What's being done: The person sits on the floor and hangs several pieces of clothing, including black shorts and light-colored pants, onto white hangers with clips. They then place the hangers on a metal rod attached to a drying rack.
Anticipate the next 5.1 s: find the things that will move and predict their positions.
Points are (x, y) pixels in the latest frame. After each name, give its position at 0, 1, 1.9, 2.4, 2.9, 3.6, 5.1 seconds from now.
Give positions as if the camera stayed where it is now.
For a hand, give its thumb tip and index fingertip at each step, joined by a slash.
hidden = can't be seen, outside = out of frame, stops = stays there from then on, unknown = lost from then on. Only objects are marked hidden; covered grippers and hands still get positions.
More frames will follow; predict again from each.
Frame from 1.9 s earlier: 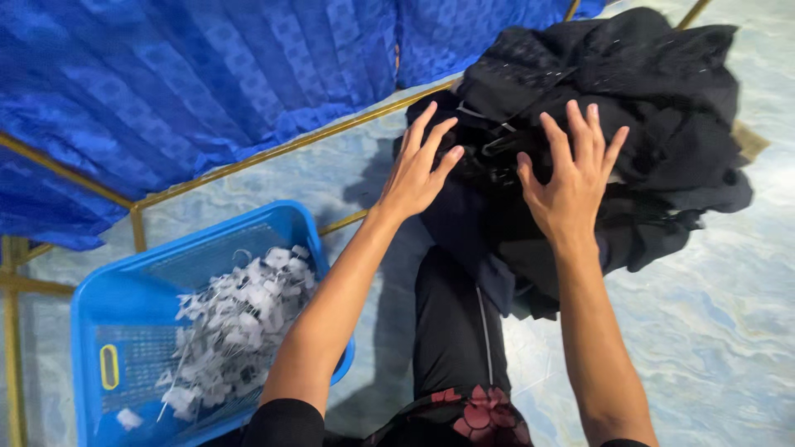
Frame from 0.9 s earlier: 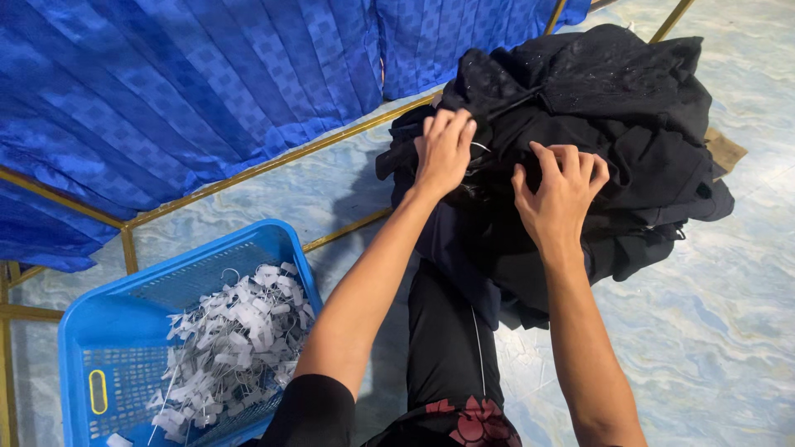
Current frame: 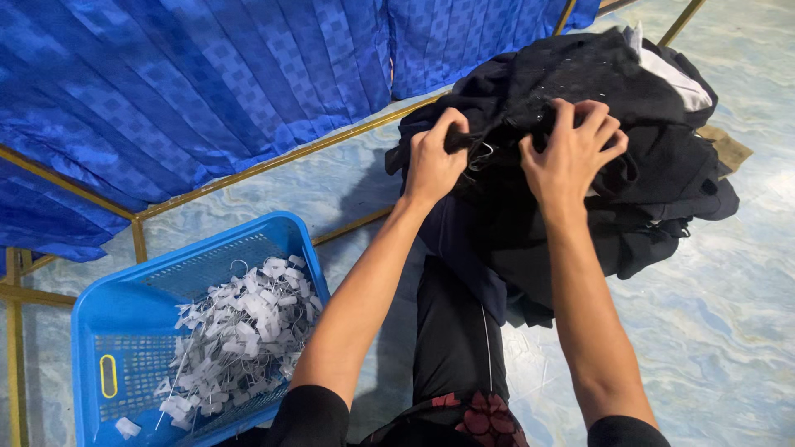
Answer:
black shorts: (503, 124) (317, 324) (254, 410) (358, 381) (331, 395) (310, 418) (282, 391)
left hand: (466, 134)/(463, 127) (278, 290)/(288, 277) (203, 446)/(201, 438) (370, 417)/(356, 386) (295, 335)/(296, 335) (307, 418)/(299, 405) (301, 393)/(265, 378)
right hand: (526, 139)/(555, 107) (318, 288)/(336, 261) (282, 347)/(269, 339) (363, 397)/(347, 362) (341, 391)/(341, 377) (273, 402)/(271, 384) (264, 361)/(267, 376)

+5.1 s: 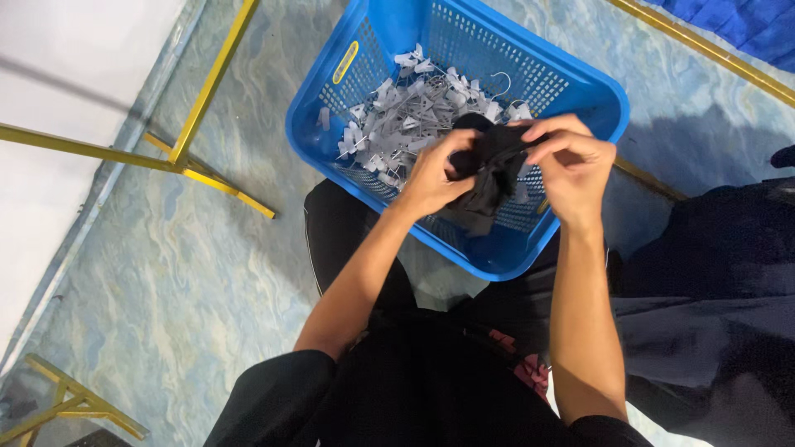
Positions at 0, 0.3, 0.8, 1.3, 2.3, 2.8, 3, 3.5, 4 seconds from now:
black shorts: (489, 168) (491, 175) (483, 161) (479, 170) (474, 176) (452, 180) (454, 183) (469, 198) (477, 203)
left hand: (475, 179)/(475, 136) (461, 159)/(465, 144) (456, 162)/(459, 155) (451, 165)/(456, 160) (448, 193)/(445, 179) (424, 184)/(424, 175) (427, 188)/(422, 180) (494, 170)/(510, 161) (481, 182)/(484, 176)
right hand: (531, 141)/(528, 157) (549, 160)/(532, 151) (473, 172)/(477, 167) (461, 178)/(462, 179) (478, 193)/(484, 199) (477, 181)/(501, 156) (482, 174)/(489, 171) (517, 194)/(510, 180) (506, 199)/(504, 179)

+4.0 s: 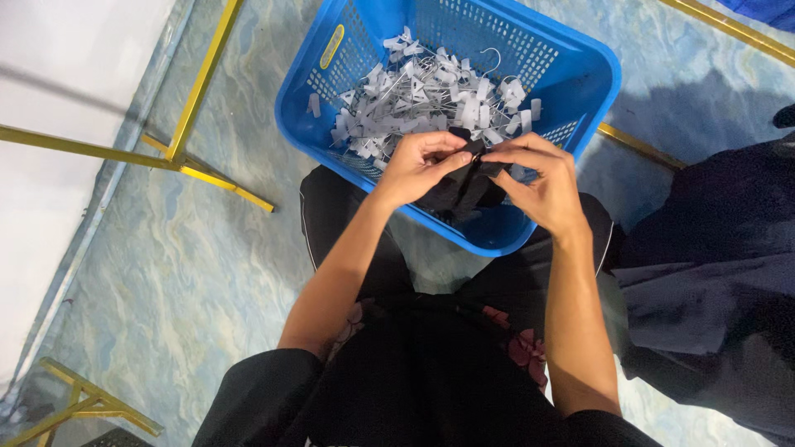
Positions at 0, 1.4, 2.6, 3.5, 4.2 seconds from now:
black shorts: (465, 180) (460, 165) (397, 167) (415, 161) (415, 161)
white clip hanger: hidden hidden (411, 102) (416, 104) (472, 94)
left hand: (467, 159)/(470, 153) (469, 175)/(471, 156) (372, 128)/(371, 128) (425, 118)/(432, 116) (410, 125)/(412, 99)
right hand: (493, 174)/(489, 154) (481, 171)/(482, 144) (404, 111)/(399, 96) (443, 190)/(461, 156) (467, 116)/(469, 99)

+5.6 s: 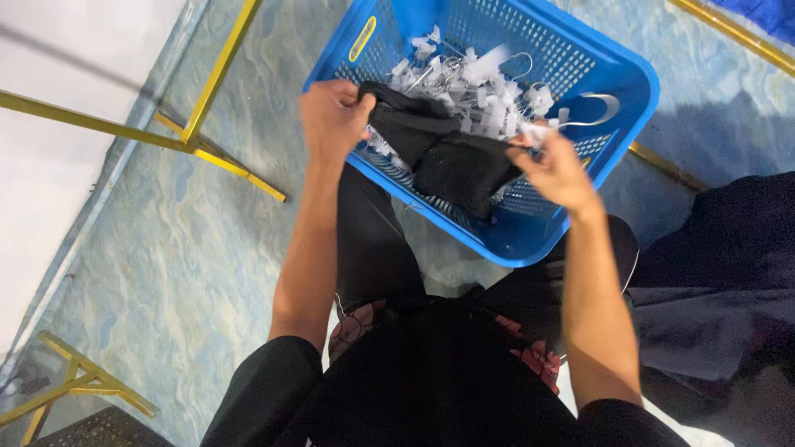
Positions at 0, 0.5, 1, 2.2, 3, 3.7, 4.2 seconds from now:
black shorts: (445, 151) (454, 163) (454, 162) (458, 178) stops
white clip hanger: (535, 129) (545, 134) (559, 131) (495, 143) (503, 155) (477, 157) (475, 154)
left hand: (372, 95)/(359, 104) (366, 151)/(377, 146) (355, 100)/(366, 92) (444, 121)/(446, 119) (444, 142)/(440, 127) (434, 147)/(435, 136) (433, 148)/(431, 129)
right hand: (510, 154)/(517, 142) (527, 159)/(541, 155) (548, 149)/(559, 141) (512, 149)/(539, 144) (489, 139)/(494, 124) (451, 148)/(455, 134) (457, 149)/(463, 107)

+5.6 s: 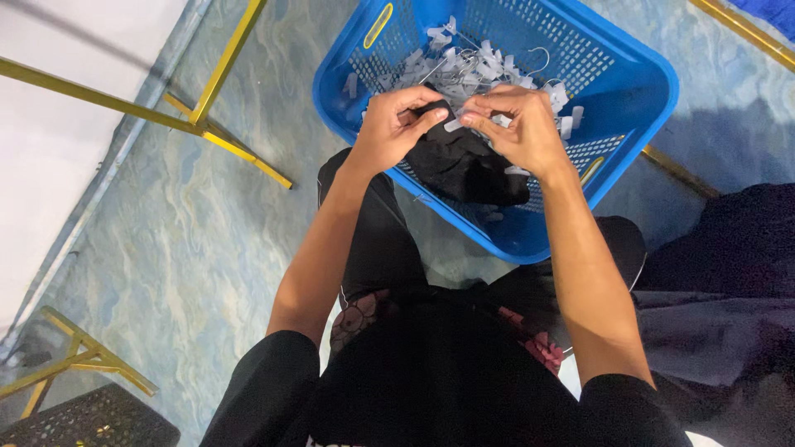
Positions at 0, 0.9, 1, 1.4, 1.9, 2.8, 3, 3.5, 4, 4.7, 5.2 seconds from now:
black shorts: (462, 164) (466, 169) (467, 170) (467, 168) (470, 172) (461, 153) (468, 153) (475, 142) (485, 148) (541, 166) (550, 167)
white clip hanger: (496, 138) (503, 132) (505, 133) (505, 134) (501, 135) (468, 89) (477, 96) (476, 92) (488, 94) (503, 129) (501, 139)
left hand: (444, 114)/(445, 108) (454, 123)/(449, 112) (456, 121)/(450, 110) (454, 113)/(446, 105) (469, 140)/(463, 122) (394, 97)/(389, 89) (390, 100)/(390, 96) (382, 96)/(384, 88) (395, 104)/(397, 96) (548, 113)/(566, 83) (550, 110)/(558, 96)
right hand: (467, 120)/(470, 104) (480, 131)/(484, 115) (477, 133)/(480, 118) (474, 134)/(479, 117) (477, 131)/(487, 106) (548, 141)/(540, 140) (578, 128)/(585, 113) (577, 135)/(581, 103) (582, 110)/(573, 113) (568, 157)/(576, 107) (596, 130)/(604, 111)

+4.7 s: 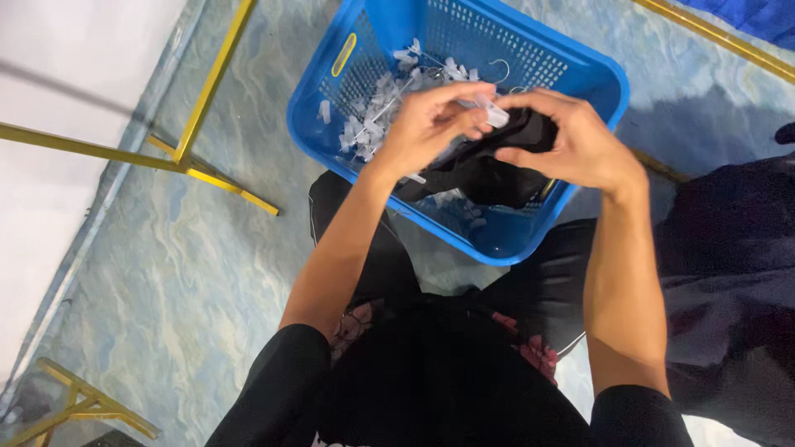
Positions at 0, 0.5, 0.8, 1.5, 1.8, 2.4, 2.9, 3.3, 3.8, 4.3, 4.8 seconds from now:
black shorts: (484, 168) (496, 167) (490, 167) (486, 167) (502, 146) (549, 133) (532, 123) (406, 39) outside outside hidden
white clip hanger: (447, 139) (447, 148) (446, 154) (452, 145) (480, 108) (551, 100) (531, 72) outside outside outside hidden
left hand: (483, 118)/(495, 89) (486, 115)/(490, 101) (488, 124)/(492, 107) (491, 107)/(475, 76) (432, 126)/(415, 107) (467, 120)/(450, 112) (431, 80)/(418, 61) outside outside outside unknown
right hand: (506, 157)/(505, 110) (530, 127)/(534, 109) (516, 120)/(525, 93) (509, 129)/(520, 103) (567, 96)/(578, 77) (648, 113)/(654, 72) (644, 99)/(637, 82) outside outside outside unknown

